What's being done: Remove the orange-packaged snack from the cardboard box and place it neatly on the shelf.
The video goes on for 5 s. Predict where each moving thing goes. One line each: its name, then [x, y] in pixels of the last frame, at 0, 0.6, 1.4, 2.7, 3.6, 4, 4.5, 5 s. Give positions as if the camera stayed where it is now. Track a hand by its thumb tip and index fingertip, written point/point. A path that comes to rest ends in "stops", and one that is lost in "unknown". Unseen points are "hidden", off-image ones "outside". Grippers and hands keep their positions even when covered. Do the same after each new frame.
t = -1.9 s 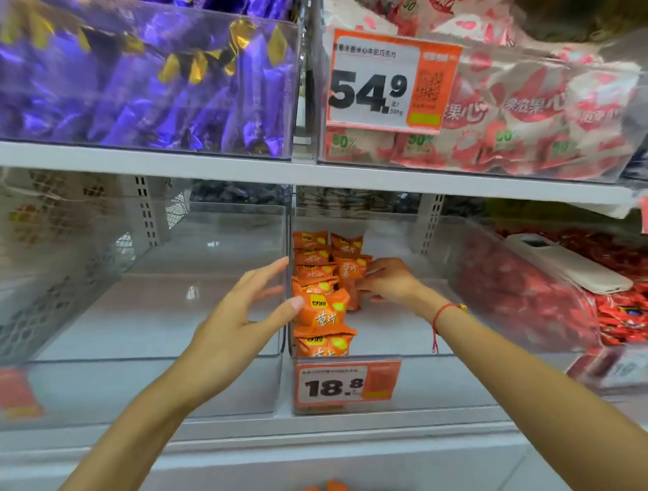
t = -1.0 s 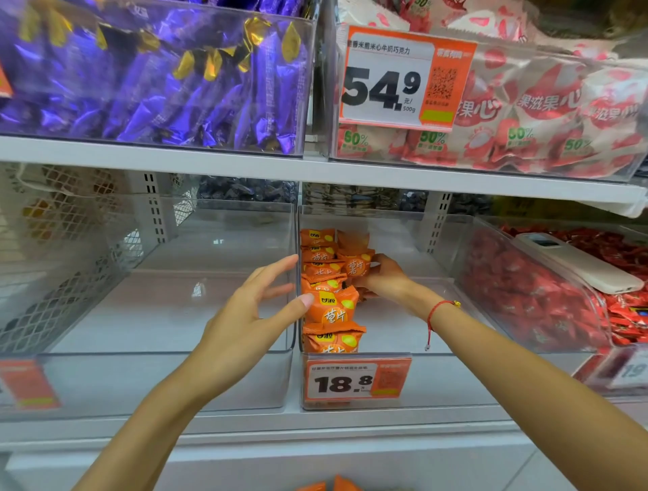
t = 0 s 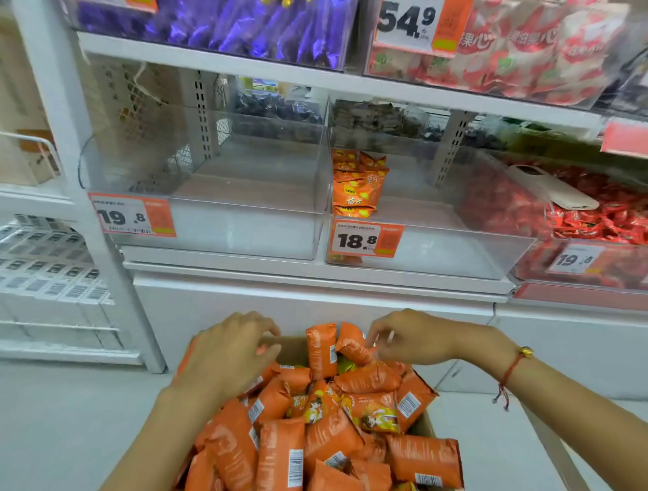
orange snack packet: [322, 350] [322, 350] [322, 350] [355, 288] [381, 195] [378, 195] [375, 196] [378, 181]
orange snack packet: hidden hidden [259, 334] [309, 261] [293, 153] [302, 160] [302, 159] [302, 147]
orange snack packet: [369, 379] [339, 398] [368, 380] stops
left hand: [284, 340]/[283, 328] [278, 401]/[285, 382] [269, 336]/[257, 322] [310, 256]/[329, 257] [303, 145]/[302, 152] [311, 153]/[308, 159] [312, 152]/[310, 158] [322, 147]/[314, 151]
right hand: [373, 351]/[364, 346] [343, 412]/[337, 373] [335, 320]/[344, 330] [341, 294]/[354, 265] [369, 198]/[380, 187] [367, 193]/[377, 197] [370, 192]/[380, 194] [388, 180]/[401, 156]

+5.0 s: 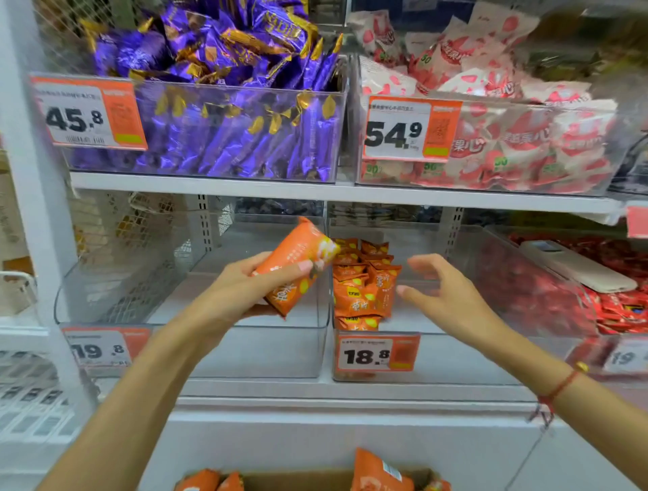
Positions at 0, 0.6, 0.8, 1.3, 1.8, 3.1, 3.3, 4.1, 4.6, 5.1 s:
orange snack packet: [295, 266] [392, 289] [419, 268] [388, 303] [387, 302] [394, 297] stops
orange snack packet: hidden hidden hidden hidden hidden outside outside outside [336, 445] [462, 359]
orange snack packet: hidden hidden hidden hidden hidden hidden hidden [183, 486] [290, 435] [311, 361]
left hand: [317, 268]/[310, 264] [403, 297]/[398, 254] [398, 282]/[388, 230] [361, 339]/[332, 262] [361, 341]/[336, 260] outside outside outside/[190, 484] [299, 431]/[293, 404] [323, 360]/[319, 331]
right hand: [394, 283]/[406, 254] [393, 329]/[390, 278] [410, 278]/[404, 254] [378, 307]/[383, 290] [382, 302]/[397, 287] outside outside outside [361, 416]/[337, 416] [445, 345]/[420, 325]

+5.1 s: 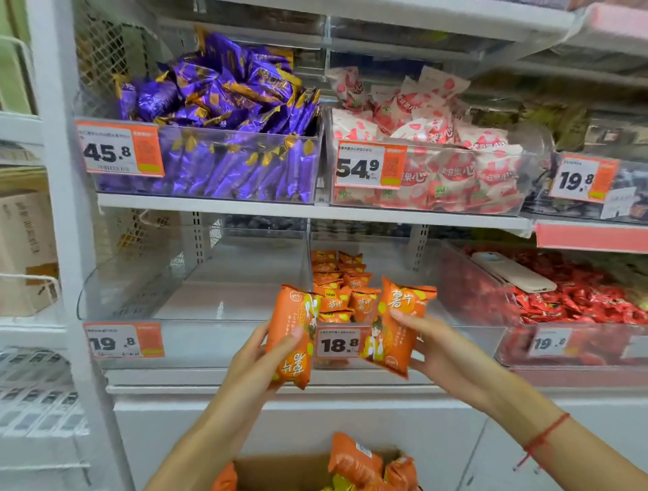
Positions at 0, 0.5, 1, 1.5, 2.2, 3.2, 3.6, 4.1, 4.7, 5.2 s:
orange snack packet: [397, 326] [371, 300] [364, 308] hidden hidden hidden [365, 298] stops
orange snack packet: [294, 336] [289, 306] [294, 313] [362, 291] [375, 293] [370, 311] stops
left hand: [302, 333]/[300, 317] [290, 308]/[289, 305] [294, 313]/[295, 312] [371, 303]/[359, 282] [336, 328]/[311, 274] [334, 328]/[312, 275] [338, 329]/[314, 276] [344, 323]/[315, 262] stops
right hand: [391, 321]/[377, 311] [366, 303]/[367, 287] [358, 316]/[361, 295] [368, 298]/[356, 263] [374, 302]/[370, 283] [367, 307]/[376, 287] [370, 309]/[365, 292] [357, 279]/[361, 262] [357, 288]/[360, 269] [369, 295]/[376, 287]

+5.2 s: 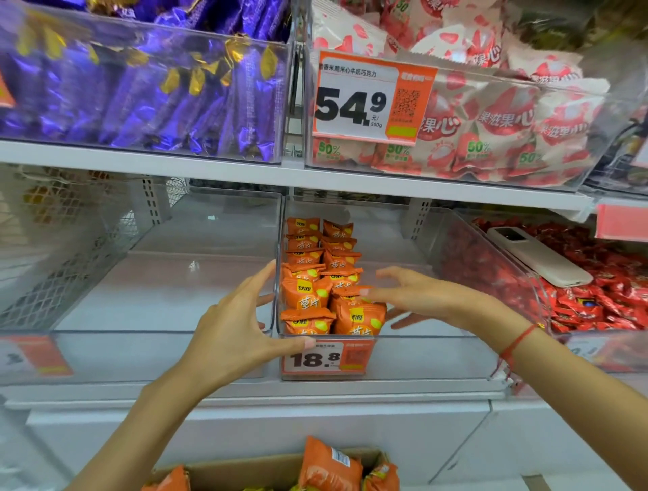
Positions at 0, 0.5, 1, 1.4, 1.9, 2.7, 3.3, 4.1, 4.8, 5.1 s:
orange snack packet: hidden hidden outside outside outside outside outside [402, 240] [365, 241] [364, 239]
orange snack packet: hidden hidden outside outside outside outside outside [226, 250] [234, 248] [235, 248]
left hand: [321, 349]/[283, 251] [323, 347]/[281, 253] [284, 358]/[273, 311] outside outside outside/[200, 488] outside/[202, 453] [218, 234]/[226, 232] [227, 233]/[239, 233] [227, 232]/[239, 234]
right hand: [358, 291]/[368, 275] [338, 298]/[347, 288] [379, 337]/[378, 311] outside outside/[341, 472] outside outside/[292, 452] [381, 252]/[404, 235] [364, 251]/[374, 242] [357, 262]/[373, 243]

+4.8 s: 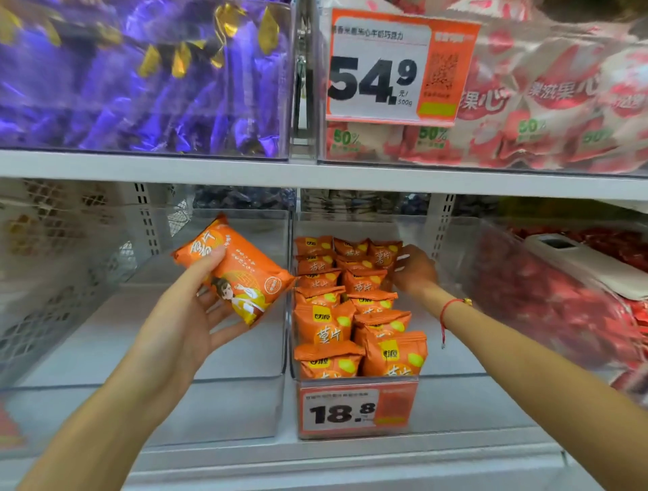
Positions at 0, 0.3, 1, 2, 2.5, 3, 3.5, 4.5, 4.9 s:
orange snack packet: [234, 269] [235, 270] [345, 318] [396, 273] stops
left hand: [225, 250]/[241, 251] [225, 250]/[240, 252] [374, 302]/[335, 256] [305, 293]/[299, 260] [299, 294]/[297, 263] outside outside outside outside
right hand: [384, 270]/[394, 259] [377, 283]/[393, 261] [334, 339]/[313, 276] [384, 285]/[397, 269] [408, 294]/[417, 263] outside outside outside outside

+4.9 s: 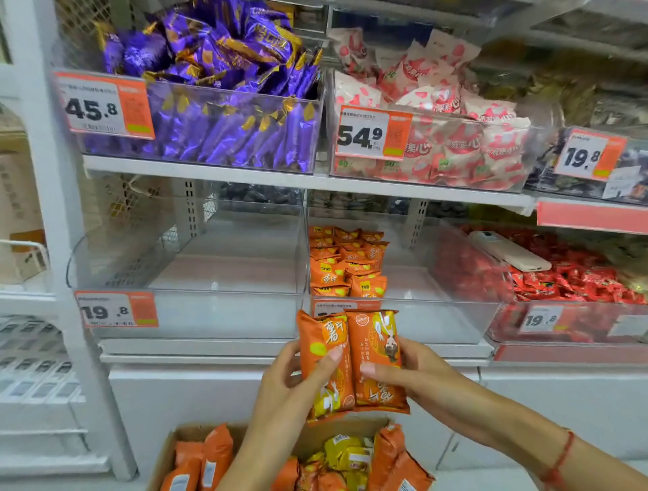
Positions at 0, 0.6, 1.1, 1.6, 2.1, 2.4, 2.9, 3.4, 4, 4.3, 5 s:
orange snack packet: [377, 360] [420, 257] [382, 263] [378, 262] hidden hidden hidden [377, 256] [377, 256] [377, 256] hidden
orange snack packet: [325, 364] [287, 235] [293, 240] [296, 242] [335, 238] [399, 236] [387, 275] [382, 273] [384, 275] [384, 274] [384, 269]
left hand: [336, 351]/[328, 337] [287, 224]/[294, 227] [292, 229]/[299, 236] [298, 231]/[304, 236] [340, 242]/[337, 226] [360, 245]/[343, 214] [318, 265]/[312, 236] [314, 266]/[312, 239] [314, 266]/[314, 238] [315, 267]/[313, 239] [298, 466]/[307, 453]
right hand: [360, 368]/[347, 344] [409, 260]/[433, 253] [371, 273]/[389, 258] [373, 268]/[383, 259] [373, 248]/[369, 231] [393, 253]/[391, 228] [386, 292]/[393, 280] [381, 286]/[382, 271] [381, 250]/[386, 255] [380, 250]/[383, 255] [384, 446]/[369, 446]

